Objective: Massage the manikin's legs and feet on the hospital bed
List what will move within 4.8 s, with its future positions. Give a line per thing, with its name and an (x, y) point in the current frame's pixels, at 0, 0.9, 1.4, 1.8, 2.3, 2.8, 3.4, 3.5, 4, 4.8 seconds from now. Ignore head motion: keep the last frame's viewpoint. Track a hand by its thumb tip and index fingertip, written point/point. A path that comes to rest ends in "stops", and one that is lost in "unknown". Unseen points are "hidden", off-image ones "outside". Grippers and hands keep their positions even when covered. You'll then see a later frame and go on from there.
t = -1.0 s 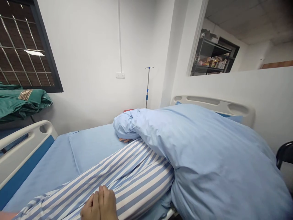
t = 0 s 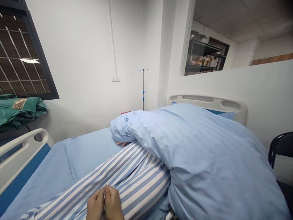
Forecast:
left hand: (105, 187)/(103, 200) (111, 200)/(115, 198) (114, 183)/(114, 195) (116, 187)/(118, 198) (118, 189)/(121, 196) (121, 183)/(121, 194) (126, 179)/(129, 185) (126, 179)/(129, 185) (129, 182)/(130, 191) (134, 173)/(137, 180)
right hand: (107, 186)/(103, 198) (112, 181)/(111, 192) (116, 179)/(114, 190) (118, 178)/(118, 189) (118, 178)/(119, 187) (124, 176)/(124, 186) (128, 172)/(128, 183) (127, 171)/(128, 182) (130, 170)/(130, 180) (137, 167)/(137, 176)

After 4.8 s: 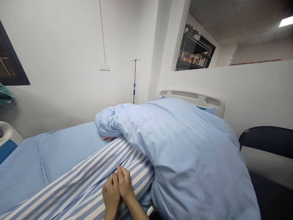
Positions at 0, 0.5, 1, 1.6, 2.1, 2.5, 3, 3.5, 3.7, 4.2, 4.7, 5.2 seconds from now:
left hand: (116, 172)/(119, 179) (117, 174)/(120, 182) (120, 171)/(121, 180) (124, 166)/(126, 171) (124, 169)/(126, 176) (128, 160)/(129, 168) (129, 163)/(132, 172) (130, 165)/(134, 173) (131, 166)/(133, 176) (33, 188)/(32, 203) (2, 213)/outside (4, 213)/(7, 219)
right hand: (119, 166)/(119, 176) (117, 165)/(118, 176) (122, 164)/(122, 174) (126, 162)/(126, 172) (126, 161)/(126, 170) (130, 158)/(129, 168) (131, 157)/(132, 165) (132, 153)/(133, 161) (133, 154)/(134, 162) (132, 156)/(133, 163) (121, 158)/(126, 165) (10, 190)/(14, 200)

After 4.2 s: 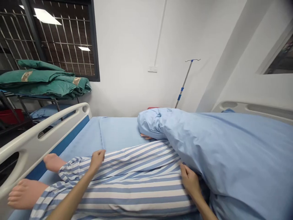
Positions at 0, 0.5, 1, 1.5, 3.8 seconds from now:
manikin's right foot: (54, 163) (54, 163) (54, 163) (54, 163) (62, 169)
left hand: (106, 150)/(105, 159) (89, 156)/(88, 161) (89, 156)/(89, 160) (89, 155)/(90, 159) (73, 164)/(76, 168)
right hand: (181, 165)/(180, 172) (166, 161)/(170, 170) (94, 144)/(95, 152) (90, 151)/(91, 156) (77, 174)/(75, 173)

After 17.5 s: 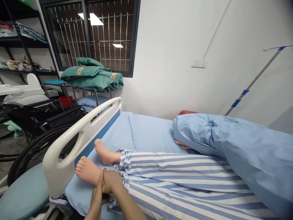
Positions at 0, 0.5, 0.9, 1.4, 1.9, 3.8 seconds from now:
left hand: (103, 174)/(107, 188) (93, 185)/(100, 176) unknown
right hand: (104, 187)/(105, 174) (100, 176)/(103, 169) (106, 163)/(110, 153) (105, 163)/(111, 154) stops

